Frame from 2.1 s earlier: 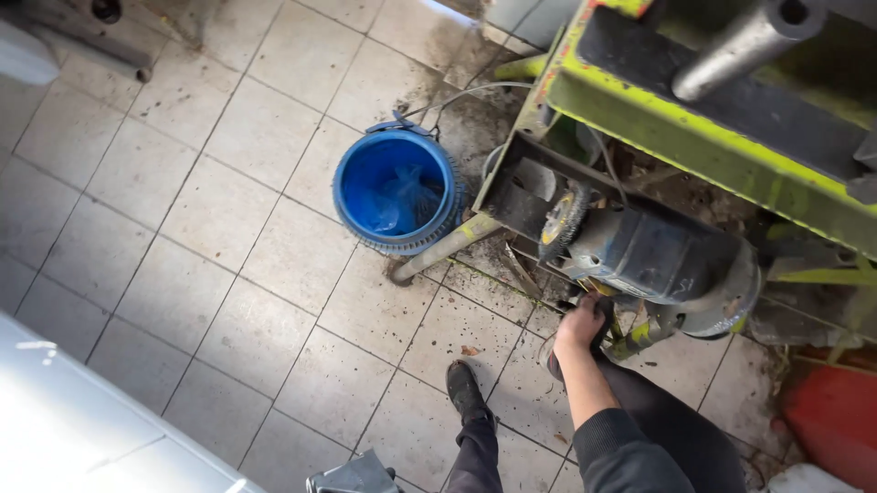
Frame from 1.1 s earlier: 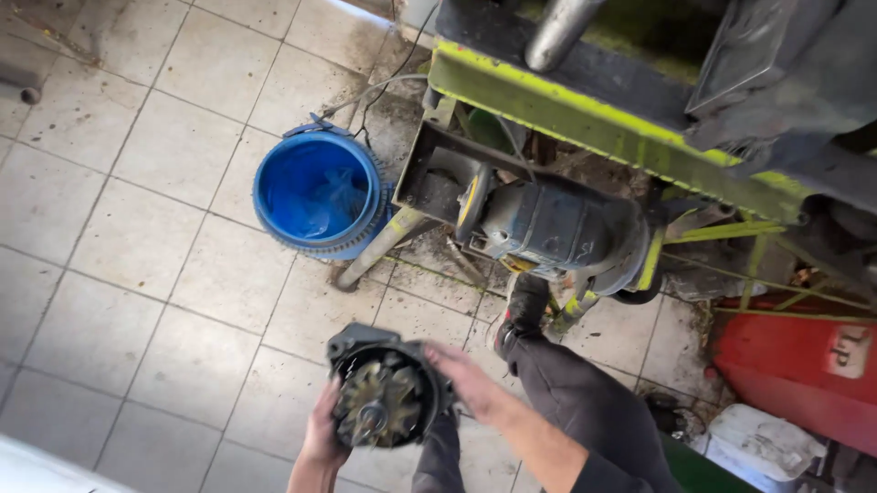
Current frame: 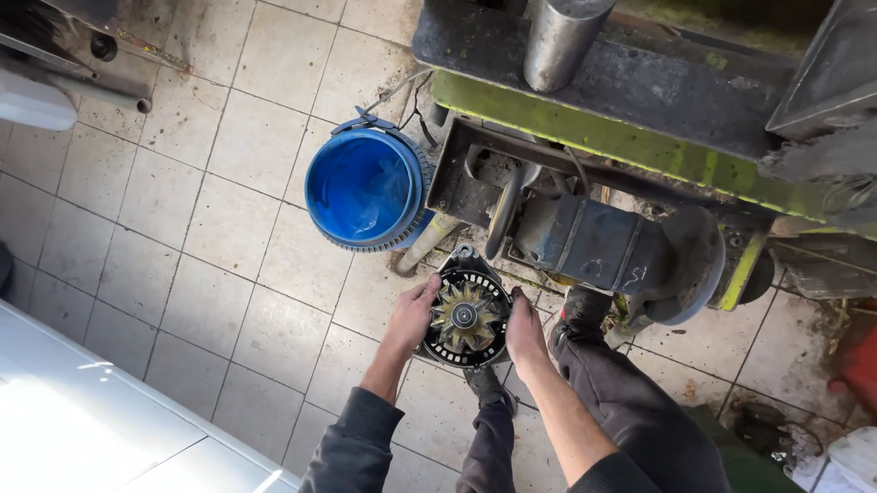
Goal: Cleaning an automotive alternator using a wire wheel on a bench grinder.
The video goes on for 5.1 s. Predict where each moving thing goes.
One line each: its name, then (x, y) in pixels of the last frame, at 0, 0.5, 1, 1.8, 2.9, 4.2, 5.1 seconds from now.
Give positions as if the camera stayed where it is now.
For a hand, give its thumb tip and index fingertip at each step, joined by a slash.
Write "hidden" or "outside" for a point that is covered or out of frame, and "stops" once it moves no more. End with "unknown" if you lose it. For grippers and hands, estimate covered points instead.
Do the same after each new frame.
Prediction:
partly disassembled metal alternator: (466, 312) (467, 318) (471, 320) (482, 315) (479, 310) (476, 316) (458, 348)
left hand: (435, 275)/(440, 286) (442, 276)/(439, 283) (441, 293)/(431, 302) (465, 278)/(450, 294) (467, 271)/(443, 282) (462, 289)/(432, 294) (447, 325)/(411, 345)
right hand: (520, 291)/(512, 296) (526, 302)/(508, 298) (507, 305)/(478, 306) (504, 312)/(475, 326) (501, 307)/(471, 304) (494, 318)/(474, 310) (500, 324)/(477, 343)

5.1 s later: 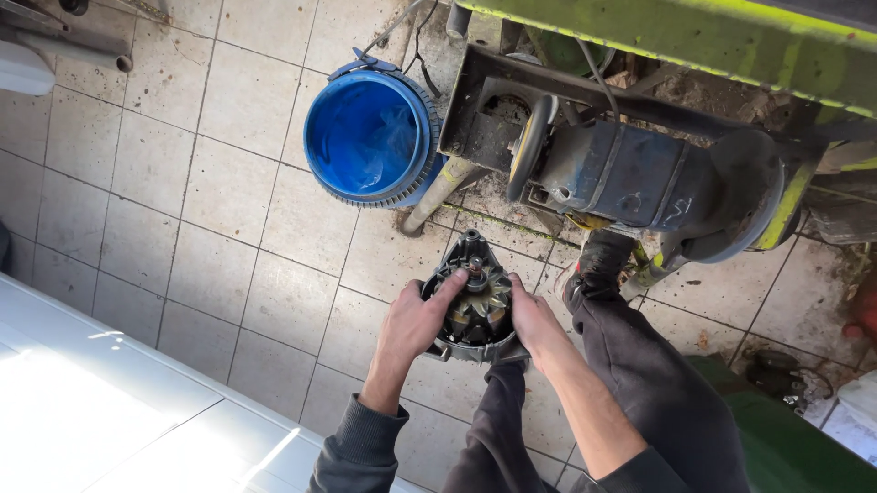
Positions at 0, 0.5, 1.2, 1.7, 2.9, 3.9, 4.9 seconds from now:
partly disassembled metal alternator: (474, 301) (469, 293) (483, 271) (481, 266) (488, 275) (478, 260) (485, 268)
left hand: (463, 276)/(425, 301) (427, 265)/(443, 275) (442, 220)/(461, 237) (446, 209)/(452, 243) (457, 222)/(450, 261) (436, 214)/(463, 236) (451, 211)/(464, 238)
right hand: (517, 275)/(492, 298) (509, 274)/(522, 280) (540, 254)/(523, 254) (538, 256)/(517, 254) (547, 254)/(537, 277) (534, 239)/(527, 242) (540, 250)/(530, 252)

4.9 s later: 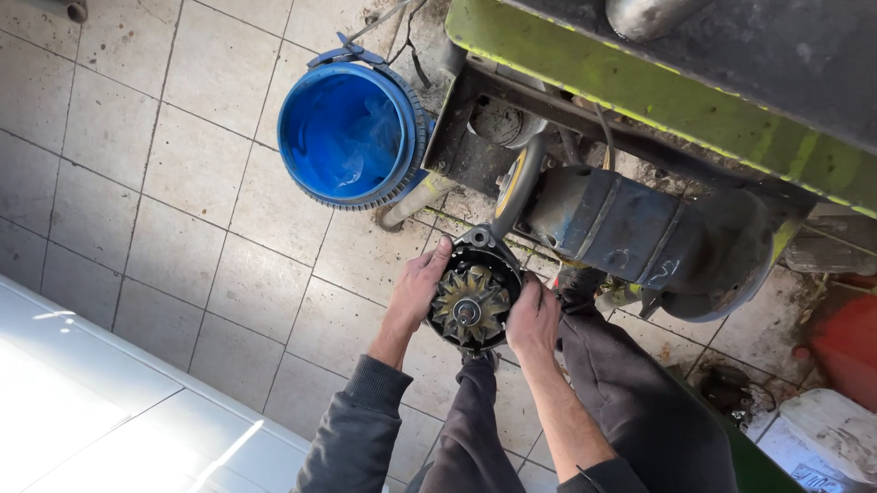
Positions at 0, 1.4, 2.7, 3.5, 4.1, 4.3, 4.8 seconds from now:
partly disassembled metal alternator: (474, 296) (465, 275) (455, 264) (451, 273) (465, 286) (466, 289) (474, 295)
left hand: (444, 239)/(454, 261) (429, 228)/(434, 265) (407, 236)/(436, 255) (397, 244)/(429, 241) (430, 252)/(446, 245) (434, 259)/(444, 250) (449, 263)/(447, 254)
right hand: (533, 281)/(521, 278) (527, 245)/(521, 265) (517, 253)/(527, 246) (515, 268)/(508, 259) (527, 280)/(513, 280) (526, 286)/(514, 280) (535, 294)/(519, 286)

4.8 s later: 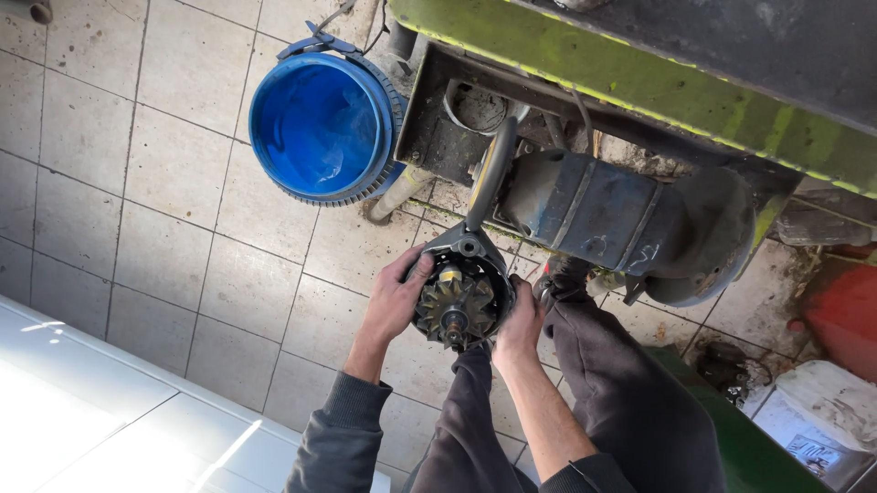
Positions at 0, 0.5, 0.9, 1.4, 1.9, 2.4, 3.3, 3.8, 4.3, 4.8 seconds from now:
partly disassembled metal alternator: (460, 288) (460, 288) (462, 282) (469, 284) (466, 286) (454, 278) (447, 271) (449, 270) (423, 263) (430, 261)
left hand: (431, 257)/(430, 247) (432, 251)/(429, 243) (447, 244)/(435, 234) (447, 257)/(436, 241) (388, 270)/(419, 250) (383, 239)/(415, 231) (384, 229)/(412, 228) (386, 227)/(414, 232) (352, 220)/(382, 224) (380, 212)/(396, 228)
right hand: (523, 283)/(506, 276) (518, 279)/(499, 272) (516, 279)/(487, 272) (525, 276)/(492, 254) (533, 274)/(501, 249) (532, 258)/(490, 245) (513, 248)/(476, 236) (516, 249)/(474, 239) (480, 243)/(452, 234) (478, 239)/(438, 226)

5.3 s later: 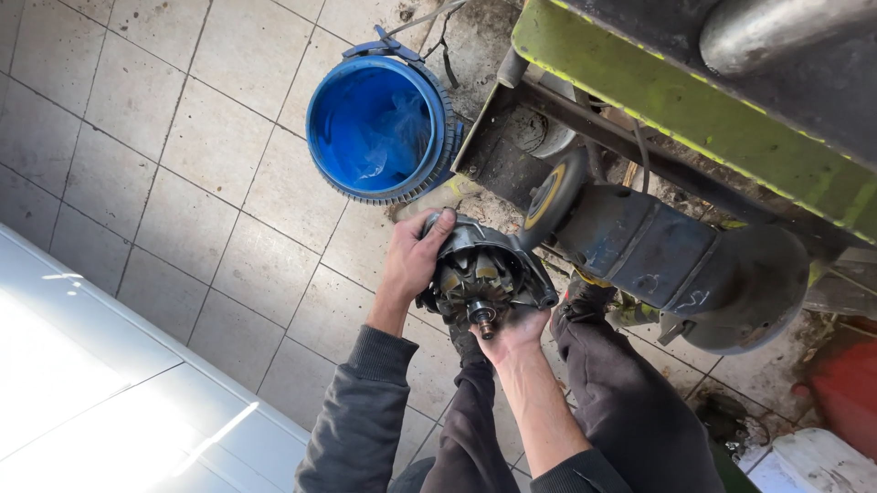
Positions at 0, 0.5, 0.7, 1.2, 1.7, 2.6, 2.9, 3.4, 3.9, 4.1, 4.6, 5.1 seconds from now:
partly disassembled metal alternator: (482, 274) (494, 279) (494, 279) (505, 288) (515, 297) (526, 304) (489, 332) (478, 366) (491, 375) (495, 373) (515, 330) (515, 300)
left hand: (449, 211)/(455, 230) (471, 206)/(471, 233) (471, 206)/(473, 233) (489, 210)/(485, 237) (479, 214)/(478, 253) (470, 235)/(479, 267) (417, 321)/(446, 278) (419, 332)/(436, 318) (439, 337)/(452, 325) (442, 333)/(460, 312) (482, 273)/(487, 277) (481, 223)/(491, 249)
right hand: (537, 273)/(496, 254) (561, 289)/(508, 261) (556, 287)/(507, 260) (571, 297)/(515, 264) (578, 303)/(527, 272) (576, 310)/(526, 280) (595, 325)/(552, 301) (563, 352)/(529, 318) (559, 366)/(533, 325) (567, 361)/(546, 317) (536, 331)/(539, 305) (538, 302)/(535, 279)

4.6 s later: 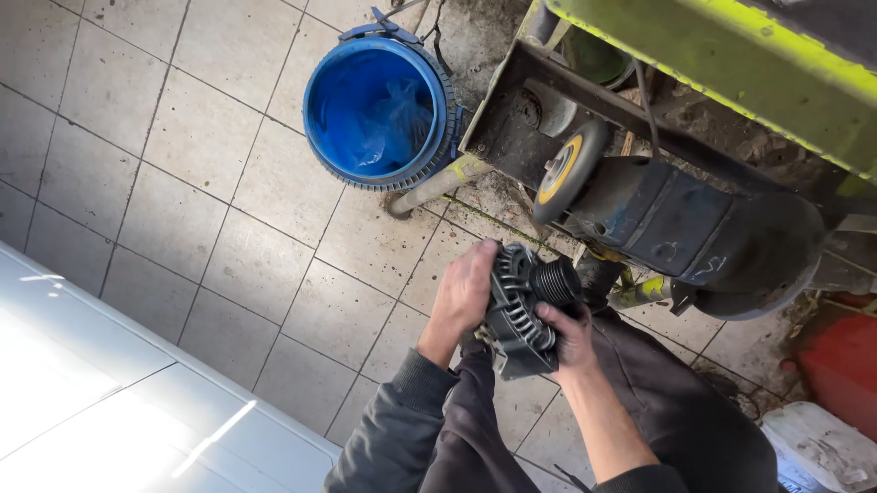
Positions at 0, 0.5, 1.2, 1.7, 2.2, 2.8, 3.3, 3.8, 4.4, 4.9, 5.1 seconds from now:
partly disassembled metal alternator: (521, 307) (520, 275) (519, 268) (514, 278) (488, 293) (493, 289) (497, 268) (503, 268) (494, 260) (497, 255) (494, 253)
left hand: (487, 247)/(490, 254) (486, 195)/(494, 224) (499, 167)/(492, 206) (512, 241)/(493, 211) (445, 319)/(455, 239) (449, 272)/(490, 262) (452, 242)/(486, 240) (460, 235)/(486, 237) (449, 230)/(481, 235) (454, 215)/(488, 221) (456, 211)/(494, 219)
right hand: (541, 307)/(541, 282) (543, 276)/(537, 255) (554, 264)/(532, 258) (554, 268)/(530, 263) (539, 296)/(515, 289) (546, 282)/(568, 266) (568, 249)/(572, 242) (565, 261)/(556, 256) (560, 249)/(543, 247) stops

